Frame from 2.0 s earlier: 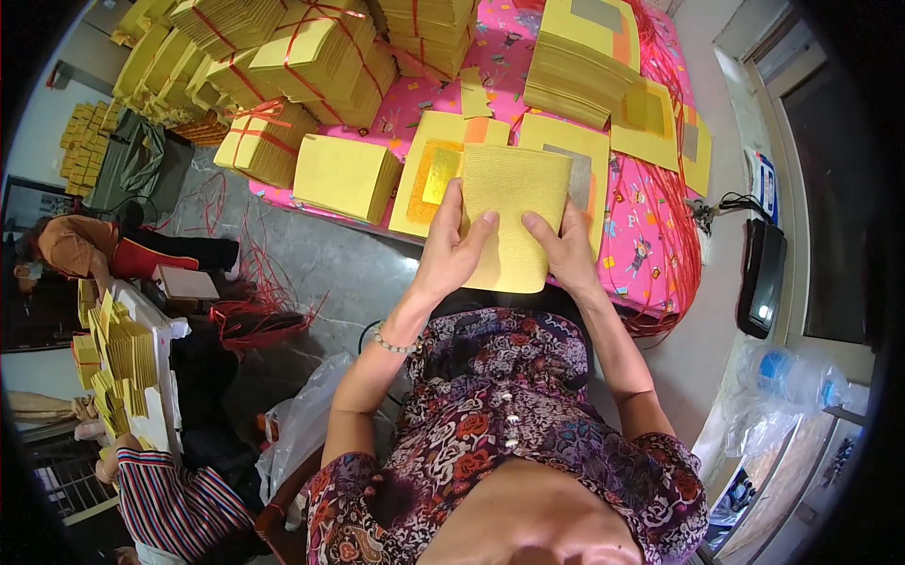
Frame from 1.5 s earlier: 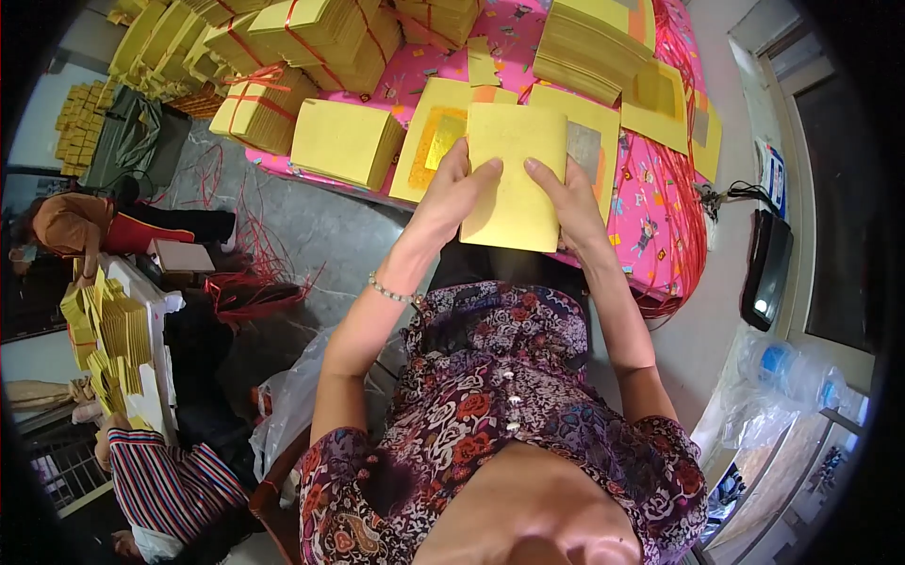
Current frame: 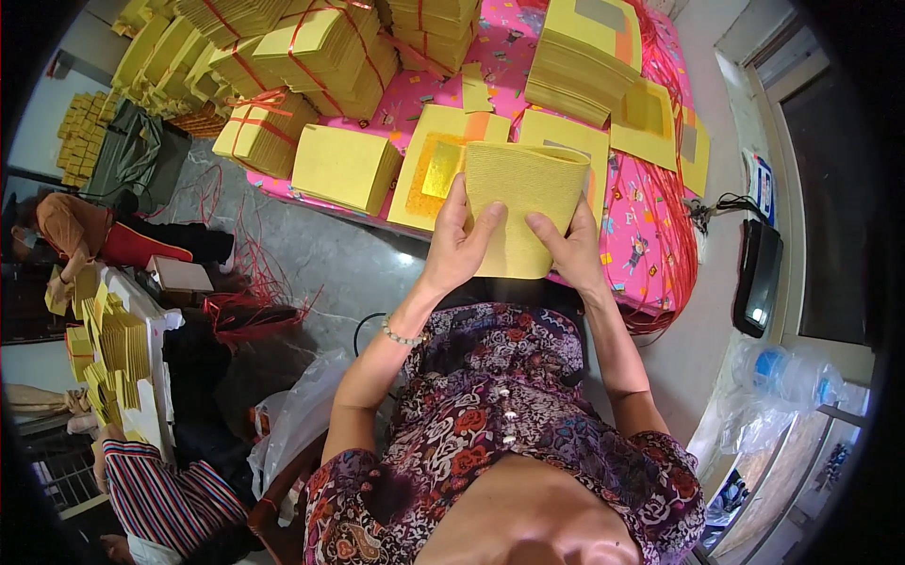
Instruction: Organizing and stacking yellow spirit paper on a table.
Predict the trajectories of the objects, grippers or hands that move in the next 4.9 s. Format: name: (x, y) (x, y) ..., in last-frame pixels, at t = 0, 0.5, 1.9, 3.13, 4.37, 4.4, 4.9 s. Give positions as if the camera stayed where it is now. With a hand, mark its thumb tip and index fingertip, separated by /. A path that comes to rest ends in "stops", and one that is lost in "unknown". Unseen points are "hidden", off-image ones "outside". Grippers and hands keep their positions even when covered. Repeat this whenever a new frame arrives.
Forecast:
yellow spirit paper sheets: (520, 209) (520, 207) (482, 206) (434, 231) (329, 165) stops
left hand: (501, 204)/(494, 169) (497, 199)/(493, 169) (456, 188)/(461, 171) (422, 221)/(417, 197) (326, 172)/(322, 170) (327, 172)/(323, 169) (332, 173)/(315, 173)

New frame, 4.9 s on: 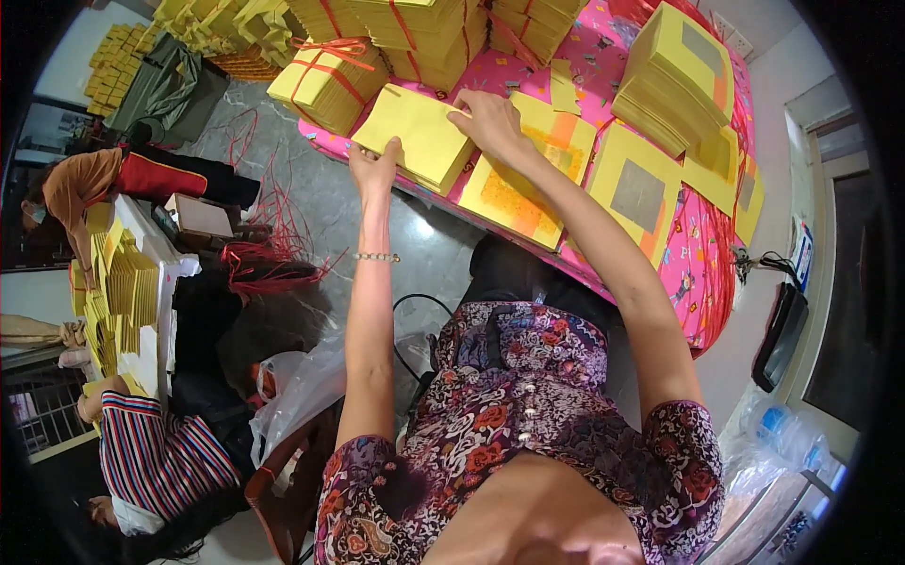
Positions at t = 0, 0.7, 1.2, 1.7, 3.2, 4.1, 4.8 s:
yellow spirit paper sheets with gold foil: (526, 175) (526, 175) (526, 175) (526, 175) (558, 138) (574, 207) (567, 199)
left hand: (396, 138)/(375, 135) (397, 141)/(392, 119) (389, 141)/(386, 118) (500, 220)/(506, 198) (516, 179)/(534, 162) (566, 206)/(546, 162) (562, 183)/(562, 165)
right hand: (450, 116)/(462, 107) (480, 124)/(487, 118) (537, 242)/(544, 214) (543, 229)/(549, 227) (581, 197)/(603, 162) (594, 225)/(580, 194) (589, 197)/(579, 183)

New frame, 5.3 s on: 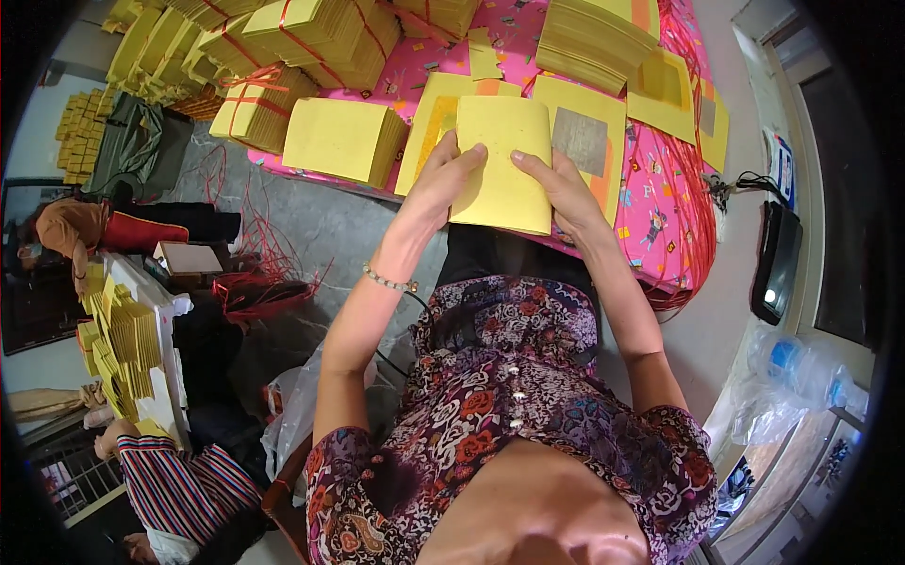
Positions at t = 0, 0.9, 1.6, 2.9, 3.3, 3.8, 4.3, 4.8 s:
yellow spirit paper sheets with gold foil: (501, 162) (509, 169) (510, 177) (472, 174) (462, 165) (439, 158) (447, 186) (414, 195)
left hand: (487, 146)/(486, 131) (494, 160)/(491, 136) (489, 176)/(482, 143) (452, 161)/(455, 140) (441, 157)/(439, 134) (418, 158)/(409, 132) (429, 180)/(421, 154) (401, 197)/(388, 172)
right hand: (515, 156)/(508, 142) (519, 177)/(528, 136) (533, 172)/(525, 153) (496, 166)/(498, 178) (490, 178)/(497, 193) (489, 190)/(489, 195) (493, 158)/(494, 173) (471, 210)/(491, 219)

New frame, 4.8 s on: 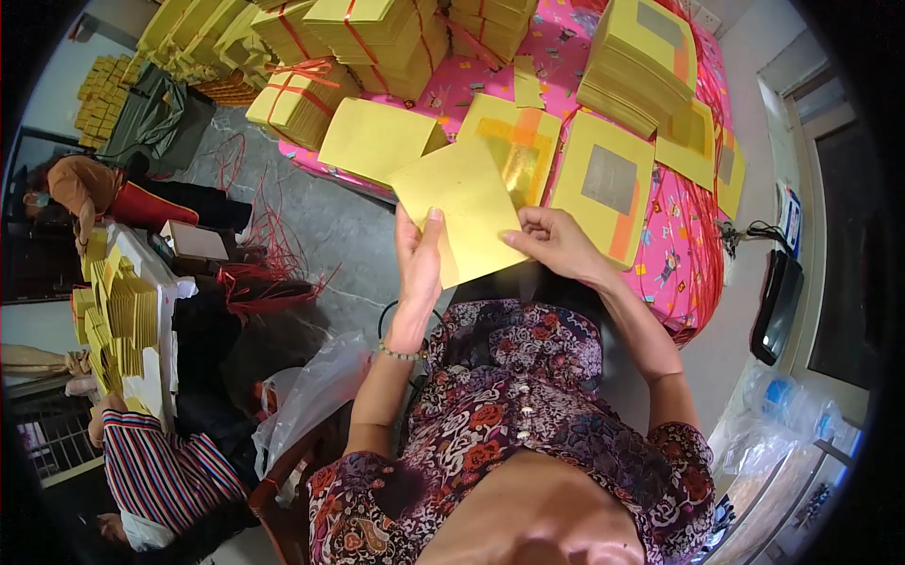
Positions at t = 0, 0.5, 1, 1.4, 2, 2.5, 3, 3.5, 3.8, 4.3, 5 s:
yellow spirit paper sheets with gold foil: (461, 210) (363, 142) (371, 139) (374, 140) (389, 143) stops
yellow spirit paper sheets with gold foil: (512, 153) (512, 153) (512, 153) (512, 153) (512, 153) (512, 153) (512, 153) (512, 153) (512, 153) (512, 153) (520, 175)
left hand: (439, 211)/(428, 185) (358, 153)/(353, 144) (367, 151)/(358, 145) (373, 154)/(357, 146) (381, 143)/(354, 101) (407, 129)/(379, 103) (402, 126)/(374, 101) (393, 121)/(369, 95) (461, 185)/(464, 163) (480, 224)/(484, 203) (483, 223)/(487, 196)
right hand: (506, 233)/(522, 243) (421, 127)/(434, 122) (415, 117)/(424, 112) (420, 120)/(428, 114) (419, 123)/(424, 111) (419, 123)/(425, 115) (490, 180)/(492, 164) (514, 238)/(517, 210) (514, 231)/(521, 224) (515, 221)/(523, 220) (516, 218)/(522, 219)

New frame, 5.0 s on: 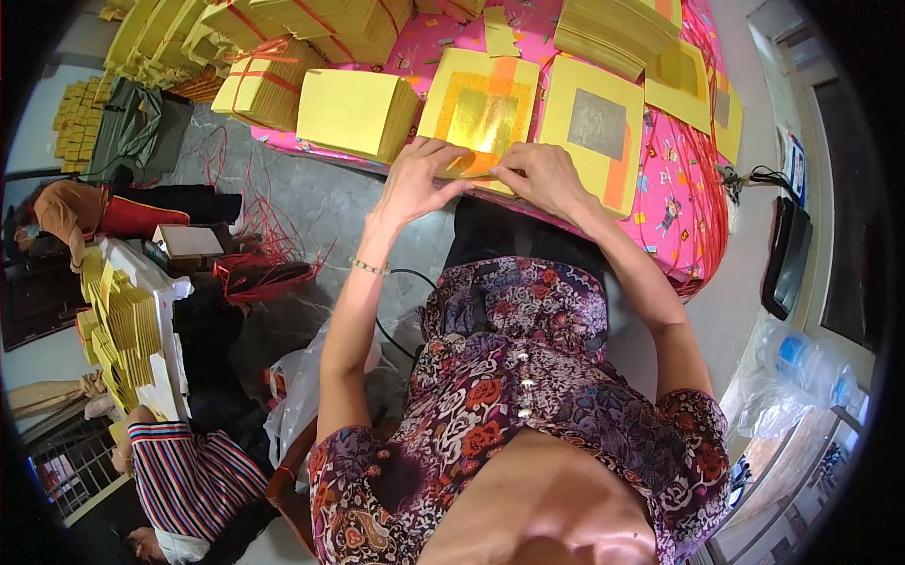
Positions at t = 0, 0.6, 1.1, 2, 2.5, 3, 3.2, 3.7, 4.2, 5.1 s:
yellow spirit paper sheets with gold foil: (479, 121) (503, 93) (513, 147) (511, 149) (506, 148) (512, 152) (513, 155) (516, 159) (508, 162) (471, 160)
left hand: (465, 181)/(466, 154) (457, 135)/(467, 112) (497, 144)/(485, 123) (489, 133)/(487, 112) (488, 130)/(492, 115) (494, 140)/(488, 112) (497, 148)/(490, 116) (500, 154)/(493, 121) (488, 154)/(481, 119) (447, 148)/(447, 119)
right hand: (499, 173)/(507, 173) (521, 131)/(545, 85) (527, 161)/(515, 125) (523, 143)/(518, 122) (516, 136)/(508, 127) (519, 152)/(521, 117) (522, 159)/(528, 114) (528, 165)/(529, 120) (532, 137)/(521, 130) (503, 160)/(503, 170)

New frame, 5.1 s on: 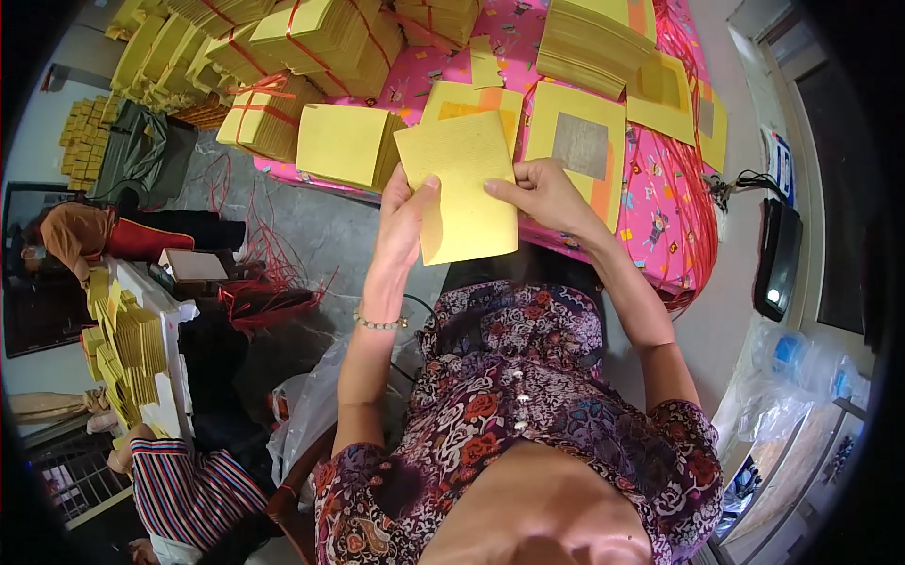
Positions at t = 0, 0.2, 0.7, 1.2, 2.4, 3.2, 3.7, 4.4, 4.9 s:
yellow spirit paper sheets with gold foil: (460, 186) (444, 181) (414, 178) (428, 223) (326, 138) (336, 142) (338, 141) (357, 138) (357, 138)
left hand: (435, 175)/(436, 149) (420, 174)/(418, 147) (389, 179)/(382, 154) (414, 219)/(404, 189) (318, 149)/(313, 151) (329, 155)/(311, 150) (333, 157)/(296, 154) (362, 128)/(329, 108) (344, 123)/(312, 102)
right hand: (489, 185)/(490, 195) (479, 198)/(484, 210) (469, 212)/(477, 218) (459, 174)/(464, 185) (361, 109)/(371, 104) (375, 114)/(382, 107) (380, 113)/(381, 106) (383, 115)/(381, 109) (583, 158)/(581, 141)

